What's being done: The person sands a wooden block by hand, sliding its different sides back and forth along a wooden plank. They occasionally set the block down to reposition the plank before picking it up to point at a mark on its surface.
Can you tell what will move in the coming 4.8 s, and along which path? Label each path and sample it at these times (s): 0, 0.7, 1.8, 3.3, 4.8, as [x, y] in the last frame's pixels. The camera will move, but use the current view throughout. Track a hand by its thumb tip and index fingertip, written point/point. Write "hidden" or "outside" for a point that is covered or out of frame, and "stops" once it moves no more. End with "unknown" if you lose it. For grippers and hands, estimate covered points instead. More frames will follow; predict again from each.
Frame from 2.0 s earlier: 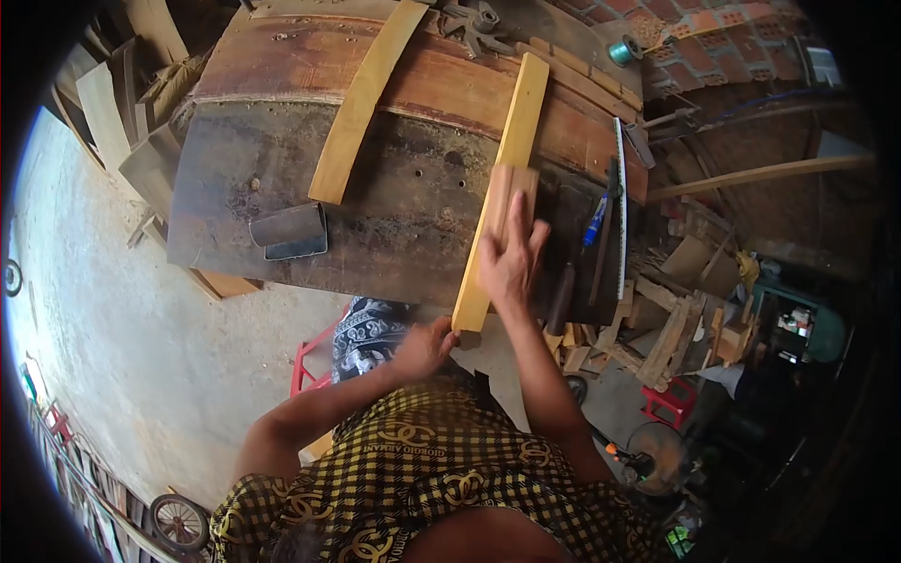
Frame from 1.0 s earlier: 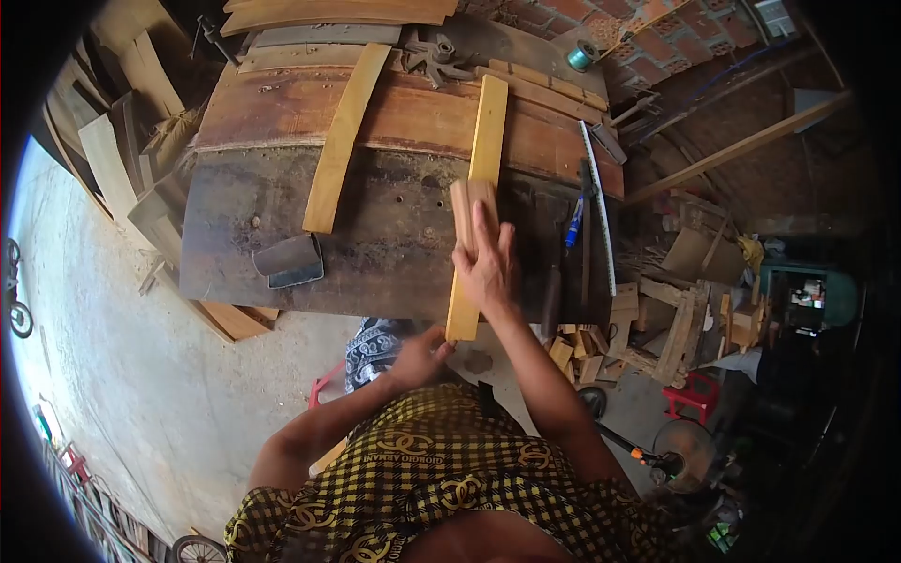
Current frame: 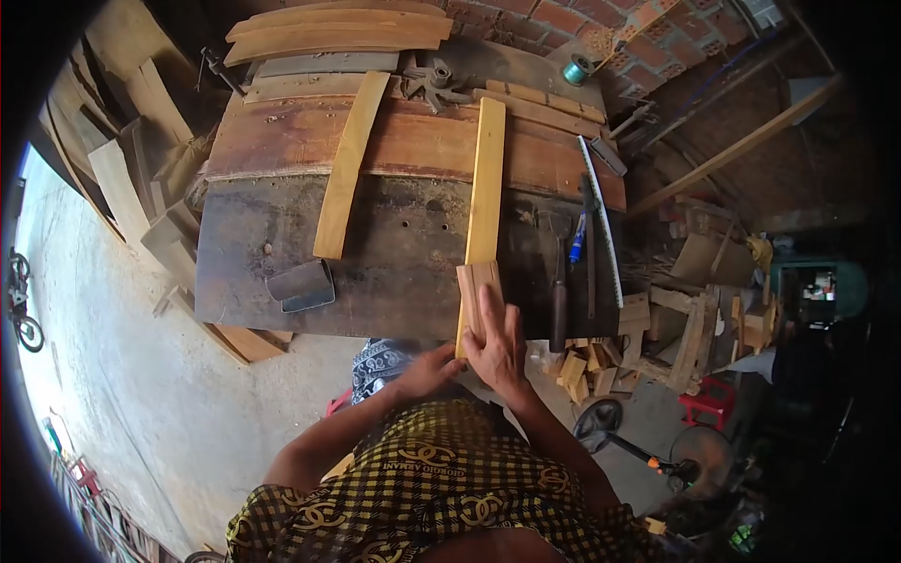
reddish wooden block: [483, 310] [494, 143] [556, 413] [530, 394] [525, 392]
left hand: [460, 361]/[461, 355] [461, 358]/[466, 359] [461, 345]/[464, 345] [451, 319]/[462, 342] [452, 323]/[462, 351]
right hand: [471, 333]/[489, 287] [478, 153]/[500, 116] [548, 420]/[562, 384] [527, 414]/[537, 375] [519, 411]/[530, 373]

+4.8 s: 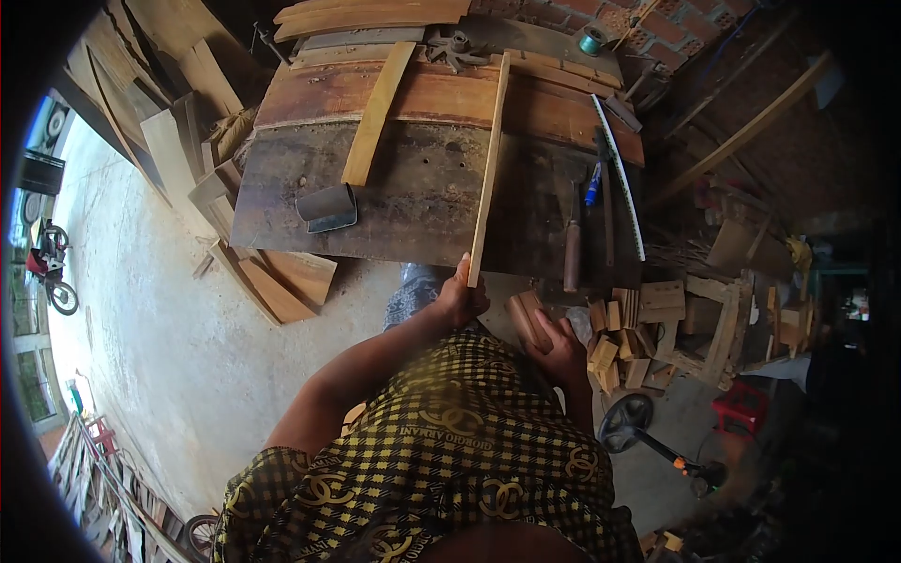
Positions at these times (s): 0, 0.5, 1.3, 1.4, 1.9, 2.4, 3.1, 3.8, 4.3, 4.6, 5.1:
reddish wooden block: [535, 328] [535, 331] [532, 330] [532, 331] [535, 333] [541, 341] [533, 342] [532, 342] [543, 317] [523, 268] [511, 152]
left hand: [465, 252]/[473, 280] [466, 254]/[476, 279] [464, 257]/[486, 278] [461, 258]/[484, 279] [485, 281]/[454, 235] [475, 273]/[470, 257] [491, 261]/[491, 252] [468, 272]/[483, 279] [474, 299]/[463, 253] [471, 288]/[459, 229] [472, 289]/[463, 231]
right hand: [528, 347]/[541, 309] [529, 349]/[543, 312] [527, 350]/[538, 312] [528, 351]/[538, 312] [530, 350]/[543, 313] [533, 357]/[549, 323] [527, 359]/[540, 324] [525, 357]/[540, 323] [539, 329]/[553, 284] [517, 280]/[534, 236] [499, 156]/[514, 125]

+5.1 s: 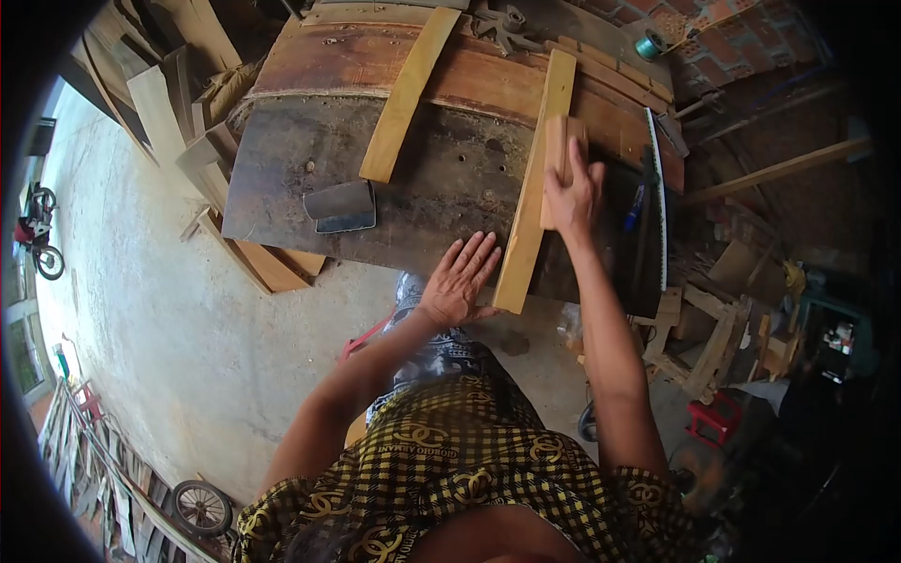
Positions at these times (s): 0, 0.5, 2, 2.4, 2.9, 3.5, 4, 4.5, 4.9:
reddish wooden block: [565, 169] [542, 211] [538, 249] [563, 109] [550, 157] [555, 143] [565, 73] [555, 135] [555, 148]
right hand: [550, 170]/[573, 138] [519, 227]/[552, 186] [516, 266]/[555, 221] [538, 119]/[571, 84] [526, 169]/[561, 130] [532, 157]/[565, 118] [542, 74]/[575, 50] [530, 150]/[561, 109] [532, 166]/[561, 120]

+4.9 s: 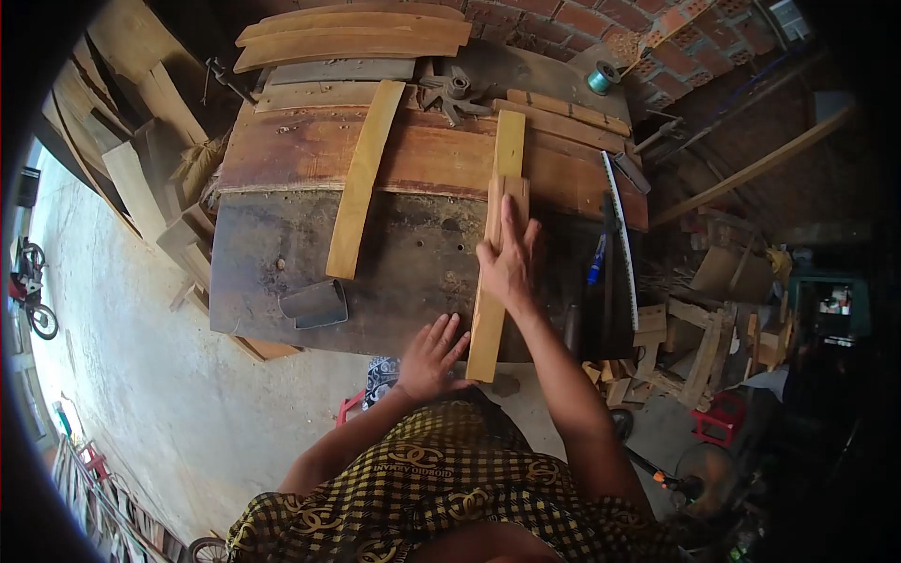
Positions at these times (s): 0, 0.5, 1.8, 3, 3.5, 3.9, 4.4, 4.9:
reddish wooden block: [507, 225] [521, 175] [509, 344] [507, 345] [518, 141] [504, 301] [509, 244] [516, 195]
right hand: [487, 245]/[510, 197] [491, 187]/[521, 147] [488, 362]/[515, 325] [492, 368]/[514, 329] [489, 154]/[521, 121] [482, 318]/[509, 275] [489, 266]/[514, 221] [489, 204]/[519, 166]

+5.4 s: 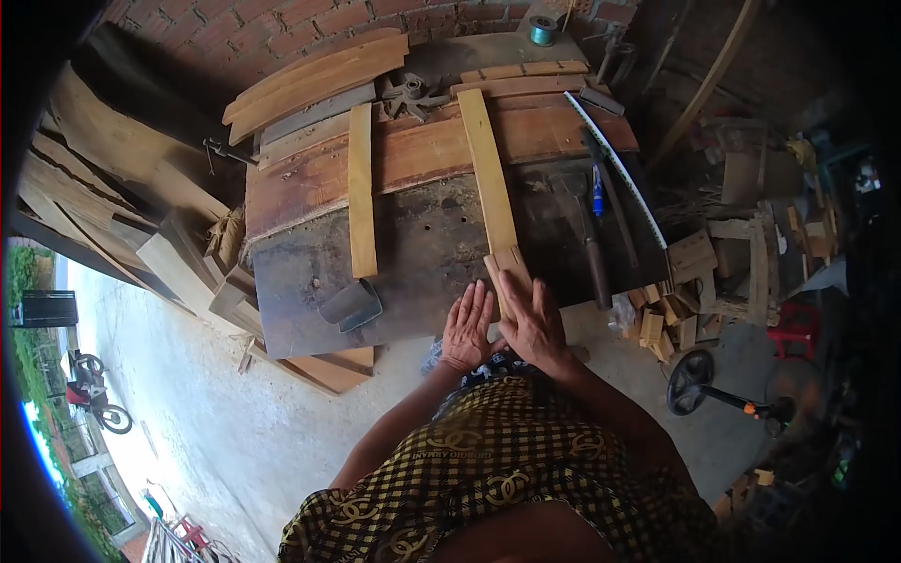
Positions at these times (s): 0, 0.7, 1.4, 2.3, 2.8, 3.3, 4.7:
reddish wooden block: [514, 291] [487, 170] [490, 183] [506, 268] [538, 140] [546, 150] [547, 143]
right hand: [506, 320]/[507, 274] [473, 187]/[477, 142] [479, 200]/[482, 155] [501, 286]/[496, 243] [521, 134]/[537, 105] [527, 160]/[549, 128] [528, 159]/[552, 123]

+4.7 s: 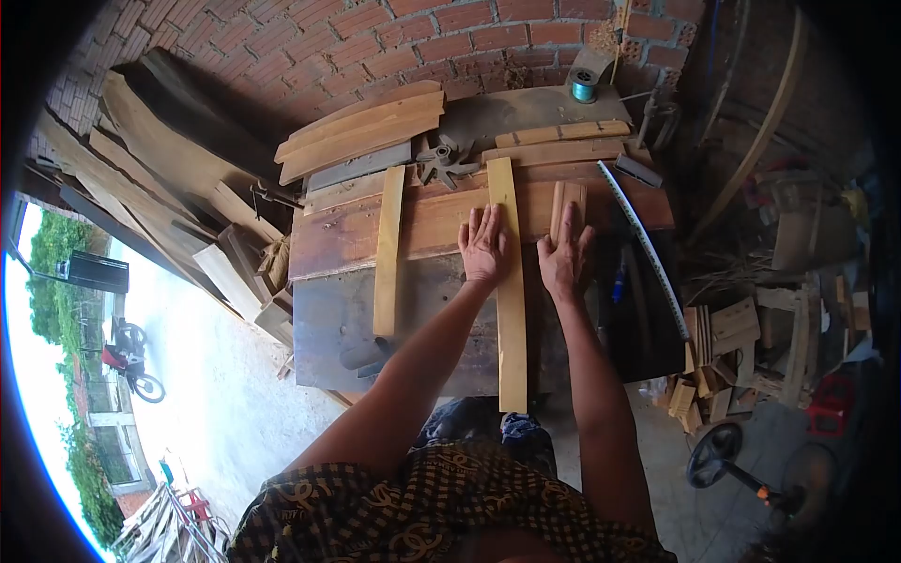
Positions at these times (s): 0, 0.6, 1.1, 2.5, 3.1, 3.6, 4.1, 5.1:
reddish wooden block: [566, 225] [561, 230] [557, 231] [562, 235] [560, 231] [520, 313] [510, 344] [517, 264]
left hand: [502, 231]/[494, 204] [360, 255]/[377, 271] [229, 435]/[215, 432] [438, 391]/[433, 363] [430, 388]/[427, 364] [485, 350]/[481, 314] [505, 336]/[487, 301] [510, 265]/[502, 238]
right hand: [547, 240]/[573, 204] [546, 239]/[570, 203] [543, 238]/[568, 202] [501, 322]/[515, 285] [542, 257]/[578, 219] [509, 346]/[535, 304] [516, 358]/[529, 327] [513, 277]/[528, 247]

